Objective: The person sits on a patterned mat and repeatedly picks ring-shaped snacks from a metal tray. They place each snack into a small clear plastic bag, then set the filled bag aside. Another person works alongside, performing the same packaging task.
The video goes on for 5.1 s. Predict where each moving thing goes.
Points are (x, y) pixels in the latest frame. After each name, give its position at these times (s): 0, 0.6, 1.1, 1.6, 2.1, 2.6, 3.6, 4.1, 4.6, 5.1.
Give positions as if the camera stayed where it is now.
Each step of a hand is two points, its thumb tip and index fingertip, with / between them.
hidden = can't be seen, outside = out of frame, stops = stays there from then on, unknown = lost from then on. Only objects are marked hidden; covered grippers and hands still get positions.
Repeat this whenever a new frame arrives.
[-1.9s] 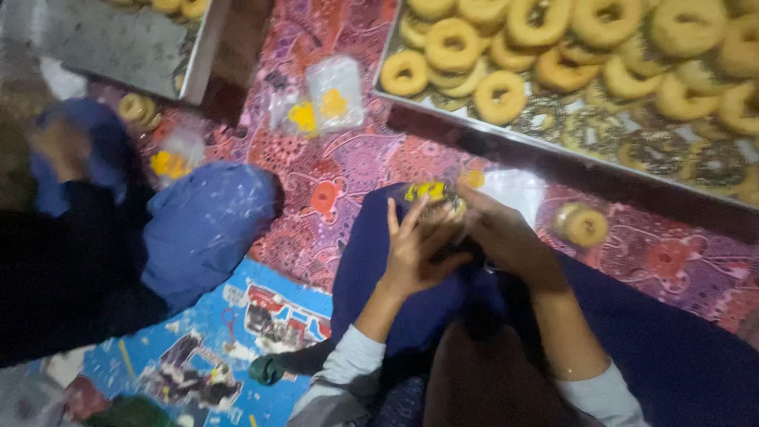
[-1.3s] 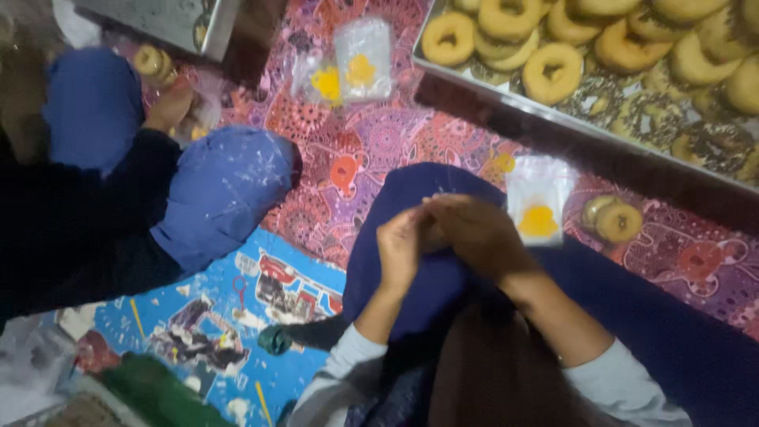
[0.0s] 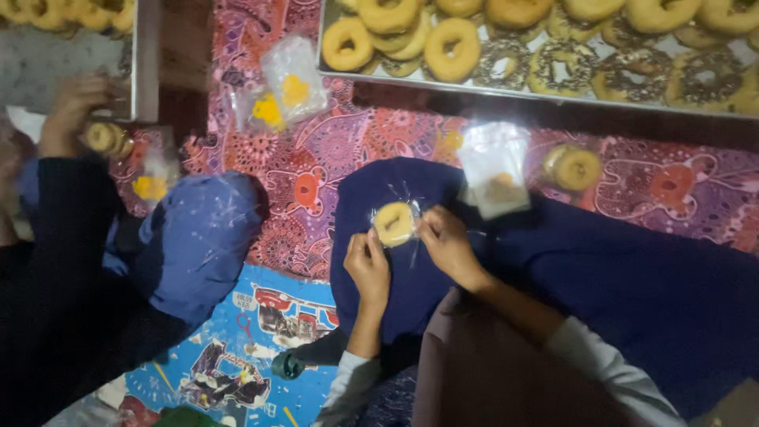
sprinkled ring donut: (395, 223) (577, 170) (711, 278) hidden hidden hidden hidden hidden hidden hidden
small clear plastic bag: (397, 222) (577, 169) (712, 276) hidden hidden hidden hidden hidden hidden hidden
stack of bagged donuts: (573, 168) (601, 175) (752, 304) hidden hidden hidden hidden hidden hidden hidden
sprinkled ring donut: (452, 50) (452, 50) (452, 50) (452, 50) (452, 50) (452, 50) (474, 44) (436, 166) (412, 181) (405, 233)
small clear plastic bag: hidden hidden hidden hidden hidden (499, 163) (389, 134) (411, 160) (402, 182) (393, 227)
left hand: (372, 227)/(376, 239) (555, 159)/(555, 157) (643, 234)/(643, 229) (461, 127)/(449, 128) (486, 105)/(475, 109) (477, 154)/(476, 136) (371, 129)/(366, 113) (369, 145)/(394, 111) (434, 217)/(433, 197) (377, 208)/(394, 206)
right hand: (418, 219)/(424, 226) (561, 159)/(567, 153) (743, 261)/(757, 256) (753, 269)/outside (673, 274)/(684, 258) (502, 172)/(499, 162) (443, 70)/(480, 15) (425, 187)/(445, 150) (438, 199)/(431, 182) (415, 224)/(405, 225)

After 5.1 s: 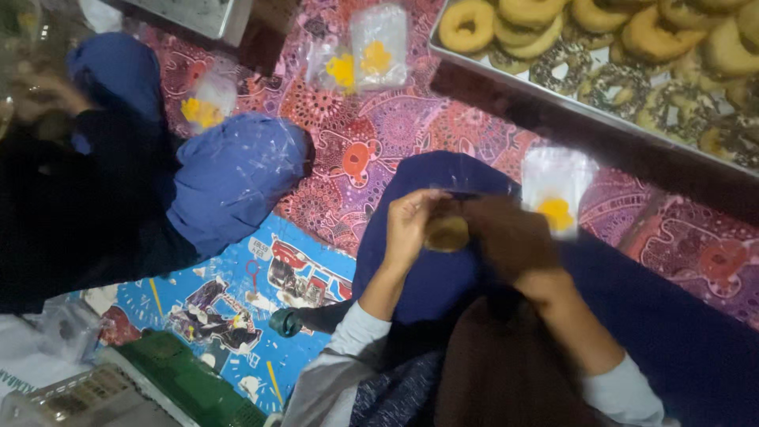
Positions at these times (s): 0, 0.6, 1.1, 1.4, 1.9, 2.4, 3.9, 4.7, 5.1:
sprinkled ring donut: (446, 231) (444, 239) (457, 244) (456, 201) (423, 170) (424, 231) hidden (605, 225) (605, 225)
small clear plastic bag: (447, 222) (445, 231) (460, 239) (461, 193) (426, 166) (429, 220) hidden (605, 225) (605, 225)
sprinkled ring donut: (530, 6) (530, 6) (530, 6) (530, 6) (530, 6) (530, 6) (530, 6) (530, 6) outside
small clear plastic bag: hidden hidden hidden hidden hidden hidden (559, 187) (545, 142) (445, 108)
left hand: (431, 198)/(448, 201) (431, 203)/(447, 199) (452, 209)/(461, 202) (451, 194)/(456, 186) (429, 183)/(418, 163) (415, 200)/(419, 195) (564, 192)/(571, 180) (526, 159)/(515, 145) (424, 100)/(414, 78)
right hand: (478, 226)/(465, 223) (509, 191)/(517, 180) (467, 216)/(462, 190) (507, 204)/(503, 183) (448, 191)/(450, 165) (448, 204)/(446, 187) (617, 195)/(633, 188) (550, 178)/(554, 153) (499, 7)/outside

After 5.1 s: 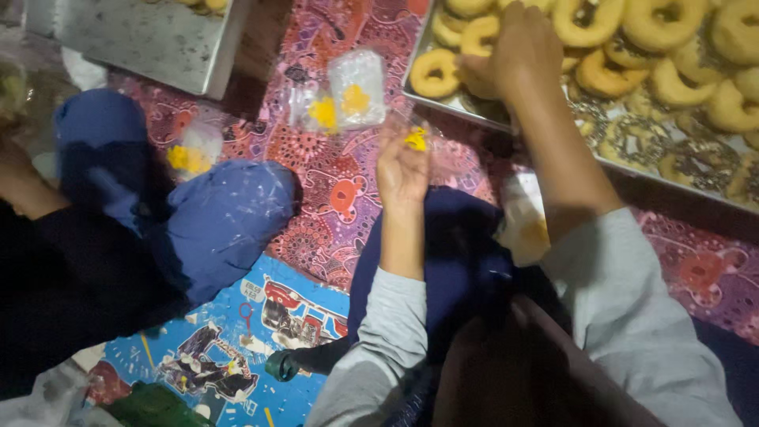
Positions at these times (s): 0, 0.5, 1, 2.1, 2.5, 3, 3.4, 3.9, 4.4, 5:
sprinkled ring donut: (484, 38) (485, 186) (524, 166) (458, 265) (463, 266) (469, 245) (493, 236) hidden hidden hidden
small clear plastic bag: (425, 145) (476, 174) (522, 168) (459, 257) (467, 257) (470, 246) (494, 236) hidden hidden hidden
small clear plastic bag: hidden hidden hidden hidden hidden hidden hidden (532, 202) (606, 204) (416, 99)
left hand: (404, 140)/(393, 120) (439, 149)/(425, 130) (536, 227)/(526, 214) (440, 242)/(445, 233) (434, 240)/(438, 233) (446, 247)/(445, 250) (484, 255)/(482, 255) (539, 202)/(545, 193) (590, 182)/(586, 163) (367, 80)/(393, 74)
right hand: (464, 56)/(507, 20) (487, 211)/(513, 182) (521, 199)/(548, 160) (482, 226)/(478, 212) (467, 256)/(455, 238) (494, 230)/(479, 229) (511, 247)/(517, 250) (598, 206)/(635, 197) (606, 215)/(604, 206) (474, 98)/(518, 55)

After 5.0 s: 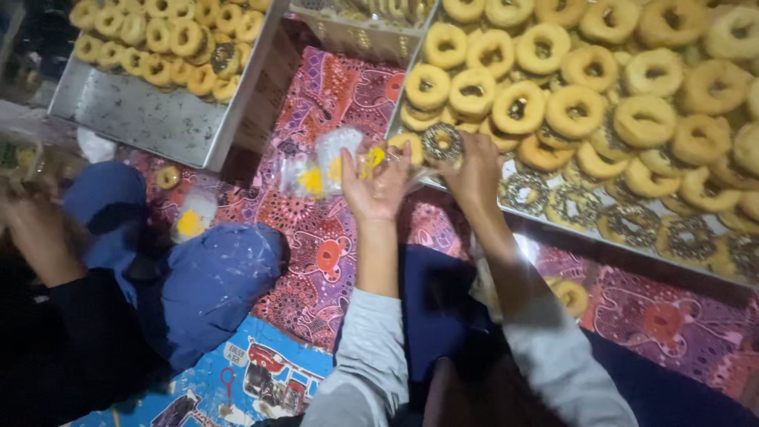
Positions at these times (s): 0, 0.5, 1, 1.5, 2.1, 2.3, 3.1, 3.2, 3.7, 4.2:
sprinkled ring donut: (567, 298) (567, 298) (567, 298) (567, 298) (567, 298) (567, 298) (608, 296) (583, 285) hidden hidden
small clear plastic bag: (567, 298) (567, 298) (567, 298) (567, 298) (567, 298) (567, 298) (608, 296) (583, 285) hidden hidden
sprinkled ring donut: hidden hidden hidden (556, 291) (556, 291) (556, 291) (606, 291) (583, 281) hidden hidden
small clear plastic bag: hidden hidden hidden (556, 291) (556, 291) (556, 291) (606, 291) (583, 281) hidden hidden
sprinkled ring donut: (442, 144) (489, 184) (450, 291) (433, 322) (436, 312) (440, 294) (586, 284) (560, 275) hidden hidden
small clear plastic bag: (385, 164) (483, 175) (452, 290) (433, 318) (437, 309) (441, 292) (588, 284) (562, 275) hidden hidden
left hand: (343, 151)/(364, 146) (451, 168)/(481, 141) (437, 288)/(443, 283) (423, 303)/(424, 292) (409, 286)/(422, 282) (416, 292)/(419, 292) (577, 297)/(576, 276) (556, 283)/(553, 277) (548, 281)/(544, 260) (509, 243)/(505, 241)
right hand: (433, 161)/(462, 127) (481, 205)/(507, 161) (467, 289)/(463, 279) (438, 301)/(430, 287) (445, 287)/(421, 288) (460, 278)/(444, 269) (573, 280)/(581, 279) (551, 282)/(560, 280) unknown

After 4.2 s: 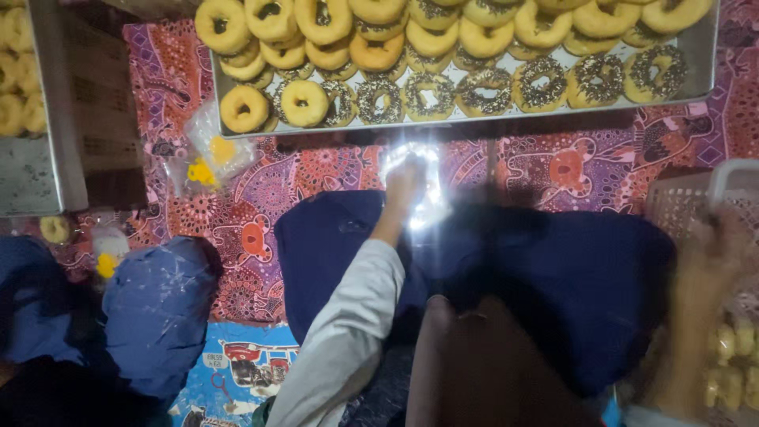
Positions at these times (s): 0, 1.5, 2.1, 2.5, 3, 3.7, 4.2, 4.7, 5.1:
sprinkled ring donut: (304, 103) (306, 105) (323, 184) (336, 174) (369, 153) (368, 177) (387, 174) (360, 199) (344, 274)
small clear plastic bag: (412, 178) (274, 179) (289, 183) (307, 175) (359, 154) (361, 167) (371, 169) (352, 202) (338, 267)
left hand: (423, 166)/(420, 164) (232, 185)/(241, 181) (244, 176)/(256, 150) (289, 171)/(310, 136) (365, 193)/(363, 155) (356, 164)/(358, 147) (362, 177)/(360, 155) (394, 248)/(373, 220) (324, 255)/(329, 251)
right hand: (691, 233)/(714, 220) (295, 130)/(309, 107) (321, 223)/(311, 187) (341, 221)/(323, 178) (375, 199)/(370, 158) (377, 211)/(361, 181) (394, 199)/(384, 169) (375, 223)/(365, 184) (332, 278)/(333, 272)

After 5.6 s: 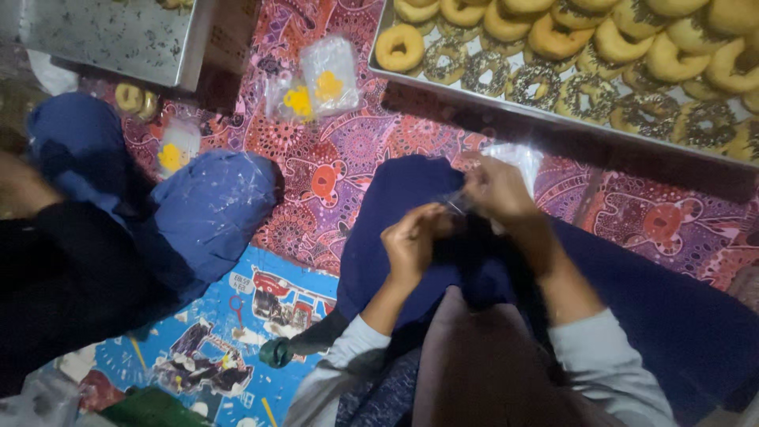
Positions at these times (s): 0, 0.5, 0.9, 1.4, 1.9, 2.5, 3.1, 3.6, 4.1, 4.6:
sprinkled ring donut: (441, 223) (428, 231) (436, 222) (571, 197) hidden hidden hidden hidden (585, 193) (585, 193)
small clear plastic bag: (448, 213) (426, 218) (438, 210) (571, 197) hidden hidden hidden hidden (585, 193) (585, 193)
sprinkled ring donut: outside outside outside outside outside outside (640, 104) (549, 119) (432, 224) (438, 212)
small clear plastic bag: hidden hidden hidden hidden (540, 160) (580, 70) (530, 56) (551, 110) (440, 211) (449, 202)
left hand: (425, 210)/(431, 203) (397, 199)/(416, 200) (422, 208)/(418, 223) (500, 171)/(495, 162) (530, 144)/(524, 119) (562, 36)/(550, 27) (481, 45)/(523, 36) (567, 205)/(564, 130) (425, 195)/(432, 193) (426, 201)/(434, 194)
right hand: (472, 183)/(465, 160) (449, 204)/(429, 203) (462, 206)/(467, 218) (589, 184)/(596, 168) (560, 158)/(569, 147) (618, 73)/(615, 65) (628, 115)/(670, 78) (560, 148)/(582, 107) (451, 229)/(443, 218) (476, 179)/(481, 177)

